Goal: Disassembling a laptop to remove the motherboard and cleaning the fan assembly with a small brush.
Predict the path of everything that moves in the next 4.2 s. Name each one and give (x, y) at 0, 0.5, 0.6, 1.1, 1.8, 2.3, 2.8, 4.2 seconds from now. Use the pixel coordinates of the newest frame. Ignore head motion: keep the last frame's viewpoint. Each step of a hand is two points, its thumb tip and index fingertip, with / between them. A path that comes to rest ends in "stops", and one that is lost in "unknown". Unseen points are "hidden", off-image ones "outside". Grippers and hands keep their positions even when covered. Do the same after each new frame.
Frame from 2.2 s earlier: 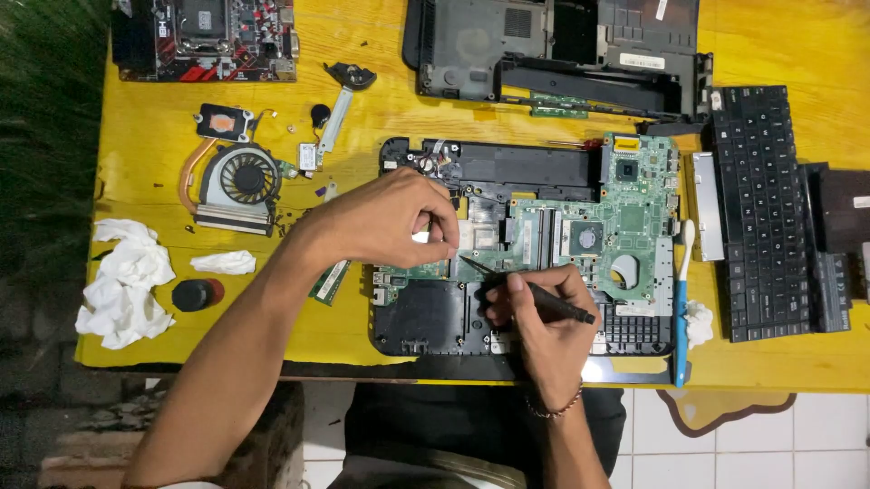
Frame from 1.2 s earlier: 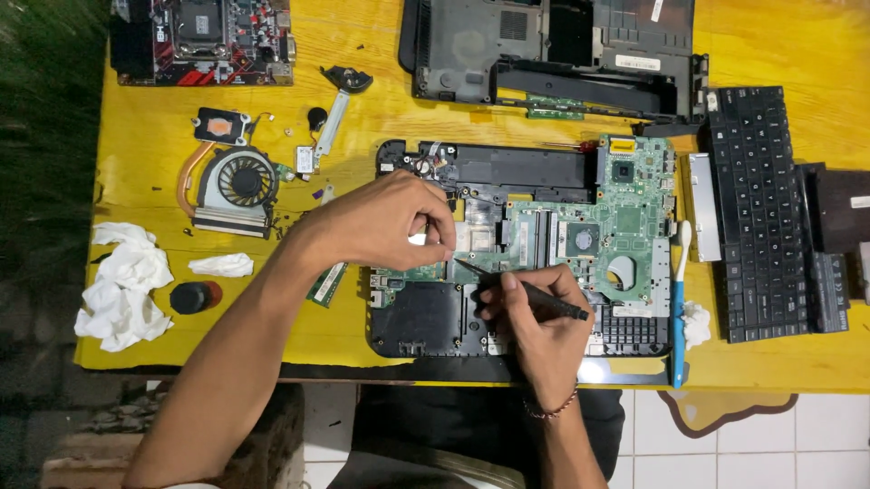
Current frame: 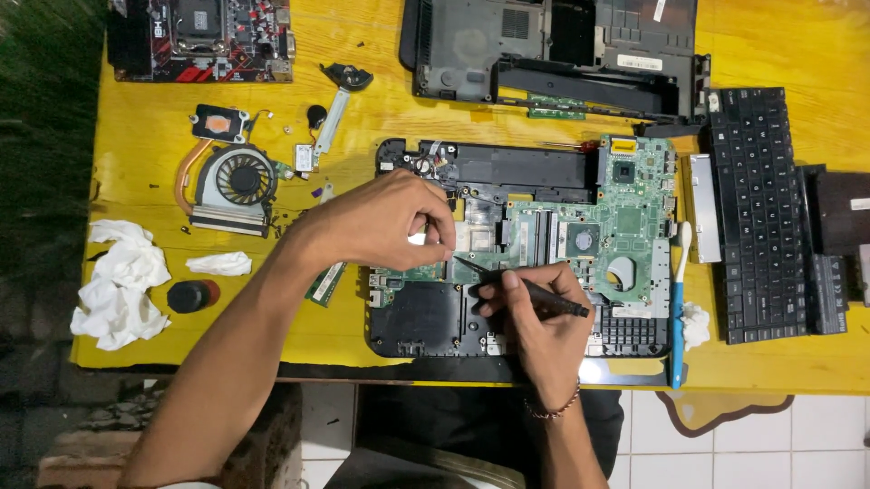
black screwdriver: (523, 285) (525, 288) (527, 290) (543, 301) (608, 352) (612, 354) (615, 347) (629, 350)
left hand: (451, 253)/(451, 251) (448, 252)/(446, 257) (448, 252)/(445, 257) (452, 248)/(441, 261) (446, 250)/(444, 259) (465, 297)/(457, 258) (468, 281)/(462, 247) (542, 291)/(568, 205)
right hand: (505, 274)/(508, 282) (507, 275)/(510, 283) (511, 275)/(513, 282) (533, 286)/(536, 287) (594, 342)/(589, 329) (603, 344)/(618, 330) (604, 342)/(603, 323) (614, 335)/(616, 325)

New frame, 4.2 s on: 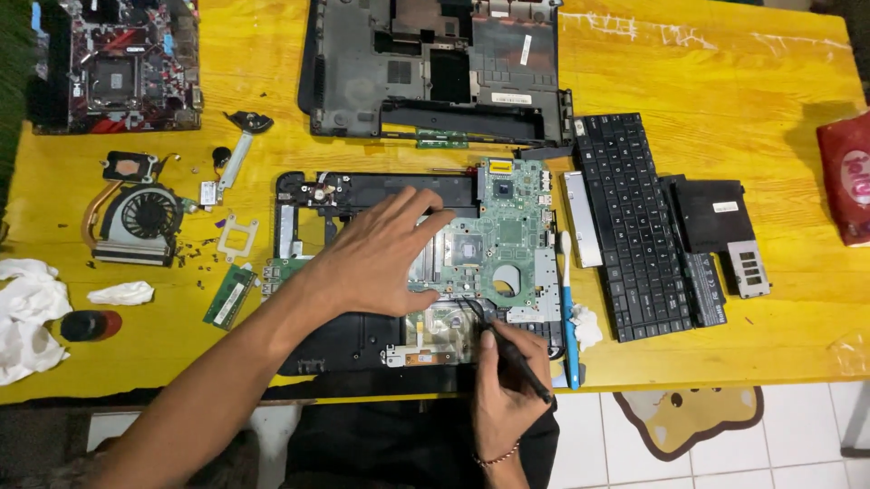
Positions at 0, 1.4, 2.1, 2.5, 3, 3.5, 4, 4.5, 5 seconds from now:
black screwdriver: (507, 348) (512, 323) stops
blue and white toothbrush: (567, 307) (567, 307) (570, 306) (577, 301) (469, 317) (445, 315) (445, 329) (436, 291) (470, 304)
left hand: (436, 301)/(450, 220) (433, 298)/(452, 212) (434, 301)/(453, 207) (424, 301)/(452, 207) (411, 311)/(439, 213) (405, 312)/(442, 212) stops
right hand: (492, 334)/(494, 325) (544, 346)/(541, 304) (568, 338)/(593, 327) (583, 350)/(600, 322) (482, 407)/(481, 319) (436, 371)/(447, 312) (439, 387)/(447, 328) (435, 347)/(443, 291) (470, 357)/(479, 307)

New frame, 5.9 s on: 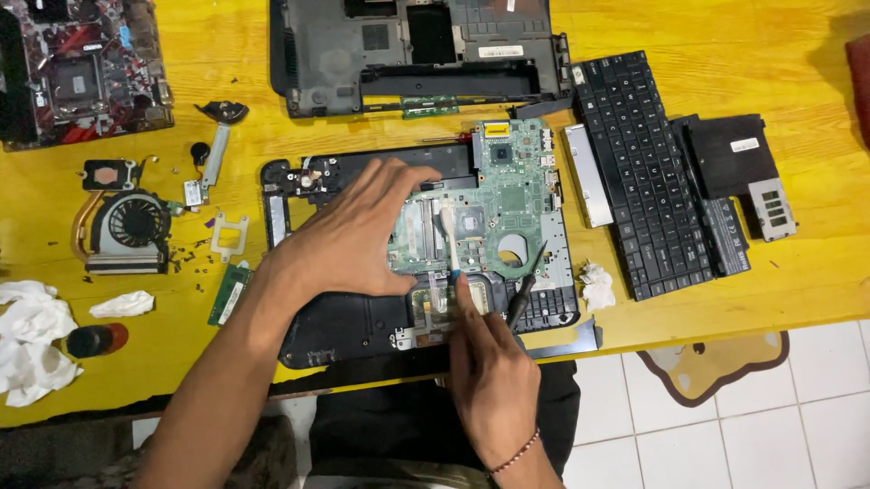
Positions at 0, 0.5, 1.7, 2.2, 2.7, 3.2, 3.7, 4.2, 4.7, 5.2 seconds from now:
blue and white toothbrush: (455, 272) (456, 284) (463, 305) (455, 258) (466, 310) (472, 308) (482, 311) (479, 325) (453, 333) (444, 335)
right hand: (457, 330)/(462, 277) (460, 342)/(466, 287) (472, 361)/(469, 309) (451, 308)/(458, 260) (471, 366)/(470, 313) (479, 361)/(478, 309) (489, 368)/(490, 318) (485, 378)/(484, 330) (459, 385)/(458, 337) (454, 386)/(452, 340)

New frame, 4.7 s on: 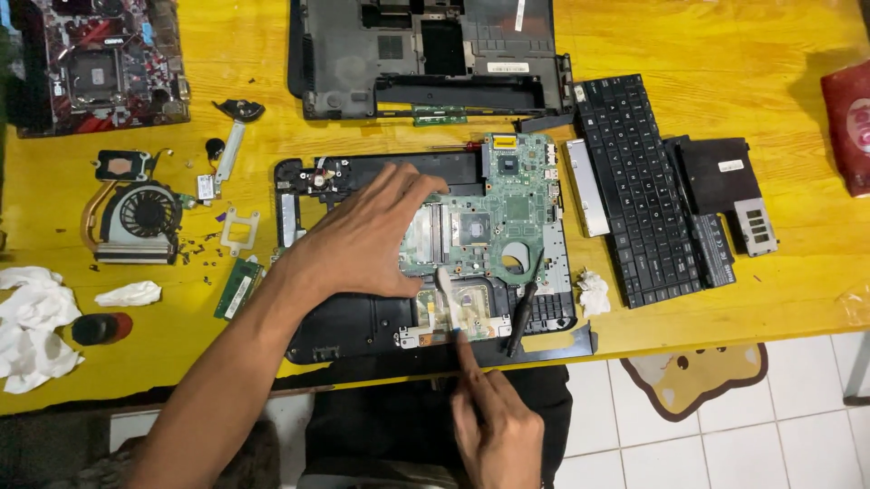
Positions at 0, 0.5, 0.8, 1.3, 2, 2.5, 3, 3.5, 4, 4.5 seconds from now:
blue and white toothbrush: (457, 331) (449, 333) (427, 331) (373, 306) (362, 318) (365, 332) (364, 310) (361, 332) (336, 336) (324, 315)
left hand: (414, 289)/(443, 199) (417, 296)/(447, 184) (336, 255)/(336, 215) (321, 283)/(310, 253) (321, 284)/(308, 253) (321, 282)/(309, 252) (320, 283)/(308, 252) (319, 283)/(306, 250) (302, 287)/(294, 256) (299, 288)/(293, 255)
right hand: (461, 383)/(462, 336) (457, 383)/(457, 338) (435, 380)/(435, 336) (383, 364)/(377, 309) (364, 372)/(366, 320) (369, 389)/(370, 336) (369, 366)/(366, 315) (359, 396)/(362, 337) (341, 393)/(338, 340) (327, 367)/(325, 318)

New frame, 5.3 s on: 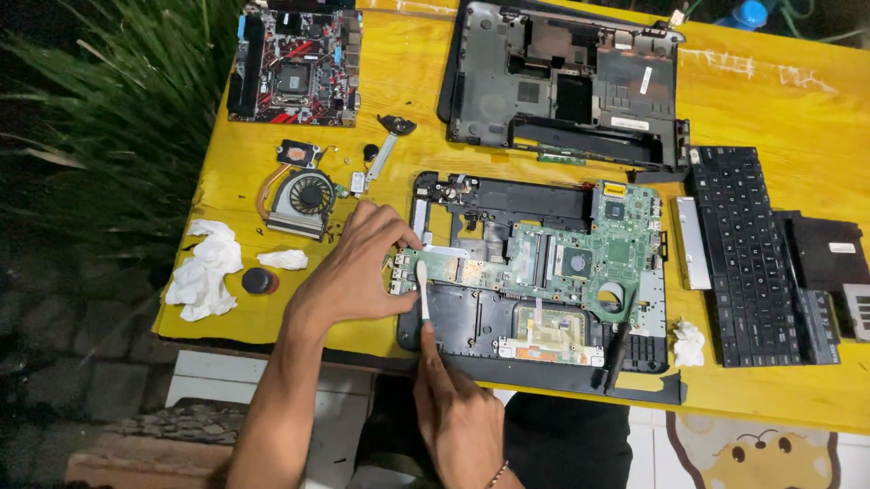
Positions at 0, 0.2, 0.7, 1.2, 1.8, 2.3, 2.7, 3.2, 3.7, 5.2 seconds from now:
blue and white toothbrush: (427, 323) (430, 311) (447, 322) (478, 313) (479, 336) (499, 318) (499, 332) (515, 330) (522, 308) (594, 272)
left hand: (413, 292)/(414, 254) (413, 293)/(418, 251) (418, 293)/(418, 250) (419, 296)/(418, 255) (419, 295)/(419, 255) (431, 287)/(419, 254) (434, 288)/(418, 255) (478, 297)/(485, 249) (499, 292)/(497, 260) (503, 290)/(501, 263)
right hand: (419, 376)/(431, 326) (428, 363)/(434, 313) (440, 376)/(454, 325) (473, 366)/(481, 316) (473, 391)/(487, 339) (491, 374)/(502, 323) (489, 385)/(502, 337) (503, 384)/(518, 333) (512, 357)/(525, 312) (594, 312)/(597, 268)

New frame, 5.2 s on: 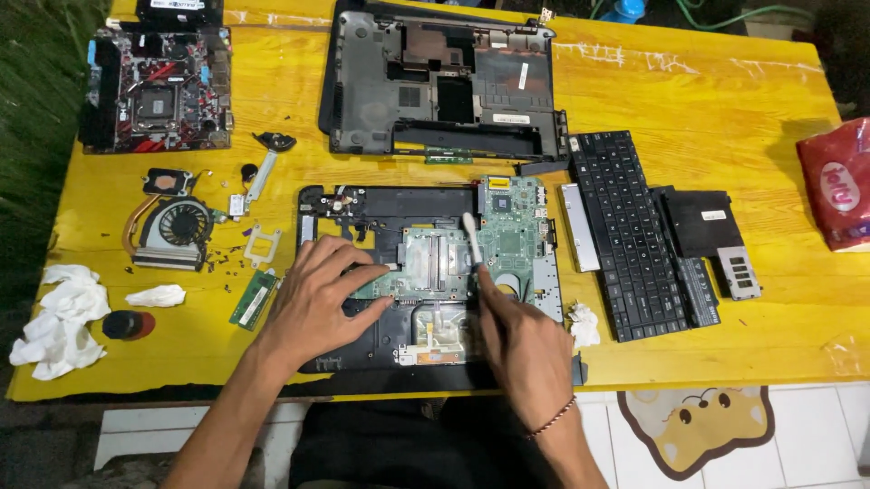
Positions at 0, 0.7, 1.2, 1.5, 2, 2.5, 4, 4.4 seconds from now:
blue and white toothbrush: (480, 269) (514, 271) (519, 281) (523, 287) (540, 277) (564, 258) (548, 228) (549, 220)
right hand: (483, 309)/(482, 265) (509, 311)/(515, 271) (514, 321)/(519, 283) (520, 332)/(524, 290) (534, 321)/(543, 281) (560, 298)/(569, 259) (551, 268)/(542, 233) (550, 262)/(541, 225)

